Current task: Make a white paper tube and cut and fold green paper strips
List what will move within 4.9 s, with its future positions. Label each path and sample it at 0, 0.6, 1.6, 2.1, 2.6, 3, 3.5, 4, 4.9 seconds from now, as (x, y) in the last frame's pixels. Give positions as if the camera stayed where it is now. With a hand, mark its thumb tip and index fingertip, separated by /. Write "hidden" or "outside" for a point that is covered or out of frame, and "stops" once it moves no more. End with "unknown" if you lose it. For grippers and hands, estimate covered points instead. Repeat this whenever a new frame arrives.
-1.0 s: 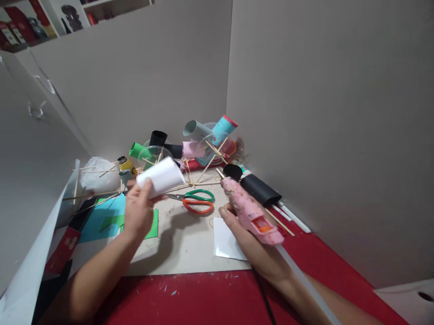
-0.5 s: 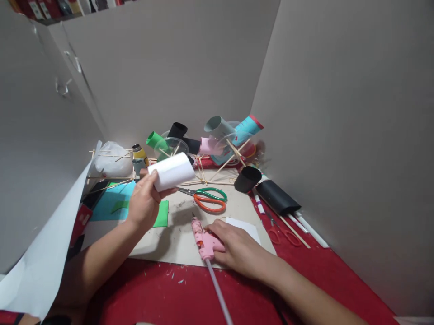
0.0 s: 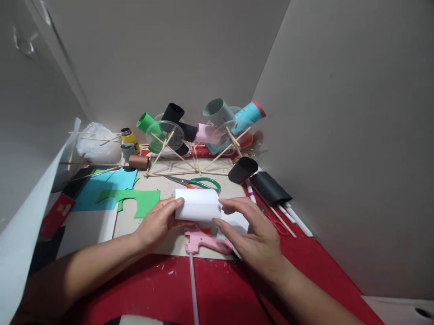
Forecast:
white paper tube: (197, 205) (202, 208) (204, 209) (208, 205) (206, 211) (203, 205) (204, 211) (201, 209) (206, 212)
left hand: (183, 197)/(191, 202) (187, 206)/(194, 221) (197, 223)/(200, 233) (199, 214)/(199, 219) (197, 212)/(198, 223) (195, 206)/(198, 215) (198, 209)/(199, 218) (202, 220)/(202, 223) (207, 218)/(202, 236)
right hand: (218, 218)/(219, 205) (217, 218)/(219, 209) (212, 220)/(205, 221) (216, 214)/(209, 207) (218, 212)/(213, 224) (226, 210)/(211, 213) (215, 215)/(207, 220) (210, 219)/(205, 219) (216, 215)/(209, 225)

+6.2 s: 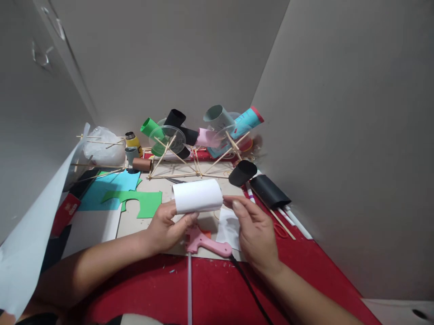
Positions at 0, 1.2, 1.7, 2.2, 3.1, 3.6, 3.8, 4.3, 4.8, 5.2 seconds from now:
white paper tube: (198, 196) (213, 199) (198, 213) (195, 208) (214, 222) (206, 212) (207, 211) (200, 233) (199, 223) (207, 215)
left hand: (195, 215)/(198, 219) (181, 215)/(179, 190) (180, 191)/(190, 187) (183, 192)/(194, 194) (193, 212)/(201, 193) (180, 206)/(195, 200) (179, 208)/(194, 199) (193, 225)/(209, 194) (194, 219)/(193, 226) (201, 231)/(214, 229)
right hand: (232, 203)/(222, 201) (229, 208)/(222, 215) (214, 225)/(212, 225) (218, 233)/(213, 215) (234, 221)/(230, 218) (240, 204)/(236, 191) (227, 209)/(217, 205) (218, 230)/(211, 235) (231, 226)/(226, 225) (212, 235)/(217, 245)

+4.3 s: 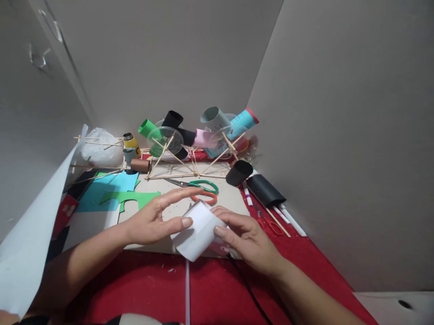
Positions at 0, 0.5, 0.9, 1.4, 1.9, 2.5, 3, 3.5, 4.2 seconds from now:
white paper tube: (198, 231) (197, 222) (204, 213) (202, 217) (204, 219) (203, 220) (206, 228) (206, 233) (199, 228)
left hand: (191, 224)/(206, 193) (192, 218)/(191, 224) (199, 229)/(212, 228) (198, 232)/(211, 232) (202, 236)/(214, 236) (206, 233)/(209, 239) (203, 231)/(206, 233) (206, 232)/(204, 243) (203, 229)/(204, 241)
right hand: (215, 228)/(208, 233) (227, 224)/(222, 223) (209, 233)/(214, 243) (211, 234)/(216, 247) (215, 237)/(223, 258) (211, 237)/(219, 253) (222, 235)/(221, 250) (224, 235)/(221, 249) (206, 235)/(214, 245)

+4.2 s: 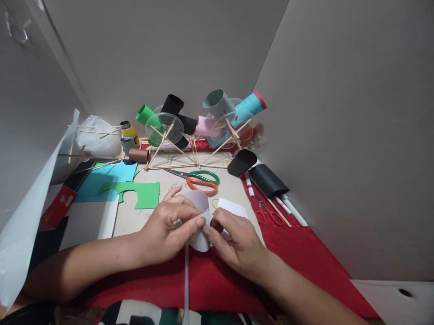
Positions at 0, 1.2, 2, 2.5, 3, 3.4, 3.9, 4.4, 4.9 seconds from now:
white paper tube: (199, 219) (204, 225) (198, 230) (198, 227) (198, 198) (202, 201) stops
left hand: (202, 221)/(204, 232) (196, 212)/(187, 227) (200, 212)/(194, 229) (203, 212)/(201, 228) (179, 183)/(183, 193) (182, 191)/(189, 201) (183, 195)/(194, 191) (184, 194)/(197, 193) (189, 198)/(199, 190)
right hand: (206, 226)/(214, 237) (230, 212)/(233, 227) (212, 229)/(200, 213) (208, 230)/(196, 211) (235, 193)/(223, 208) (220, 206)/(220, 222) (215, 207)/(207, 205) (222, 202)/(217, 219) (227, 195)/(227, 198)

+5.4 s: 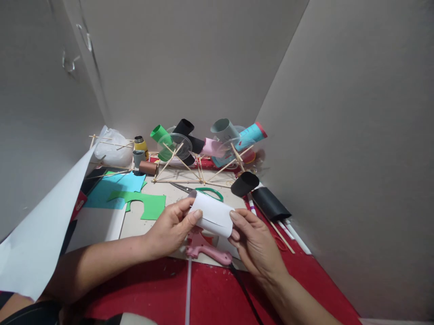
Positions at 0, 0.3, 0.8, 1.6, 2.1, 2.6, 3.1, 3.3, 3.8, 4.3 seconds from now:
white paper tube: (212, 214) (212, 214) (210, 215) (210, 211) (209, 210) (210, 211) (212, 212) (212, 211) (188, 201) (211, 228)
left hand: (203, 212)/(209, 212) (206, 215)/(210, 216) (205, 218)/(208, 222) (204, 212)/(207, 221) (205, 214)/(205, 219) (205, 216)/(209, 216) (204, 211)/(204, 207) (202, 210)/(202, 210) (186, 210)/(188, 218) (208, 244)/(204, 244)
right hand: (231, 212)/(232, 216) (230, 213)/(230, 214) (228, 215)/(229, 215) (223, 220)/(222, 220) (217, 224)/(211, 218) (219, 221)/(218, 232) (224, 216)/(223, 227) (224, 216)/(223, 229) (236, 220)/(238, 205) (215, 242)/(204, 242)

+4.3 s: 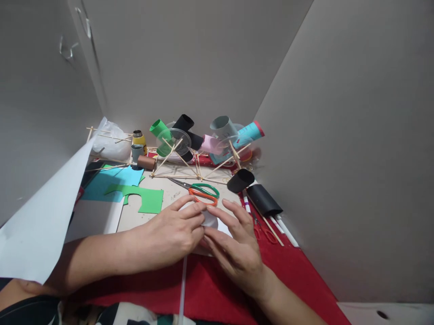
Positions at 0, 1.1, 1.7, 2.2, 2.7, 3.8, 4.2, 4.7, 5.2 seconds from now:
white paper tube: (209, 219) (218, 199) (215, 200) (210, 206) (210, 209) stops
left hand: (205, 234)/(201, 235) (210, 218)/(205, 230) (203, 208)/(194, 225) (202, 213)/(193, 228) (204, 203)/(191, 224) (204, 210)/(196, 233) (203, 210)/(195, 235) (204, 213)/(199, 227) (203, 205)/(198, 218)
right hand: (212, 233)/(201, 233) (240, 202)/(235, 199) (232, 204)/(236, 188) (226, 206)/(226, 204) (225, 207)/(227, 207) (225, 207)/(228, 207) (225, 207)/(227, 209) (229, 205)/(236, 202) (230, 209)/(231, 203)

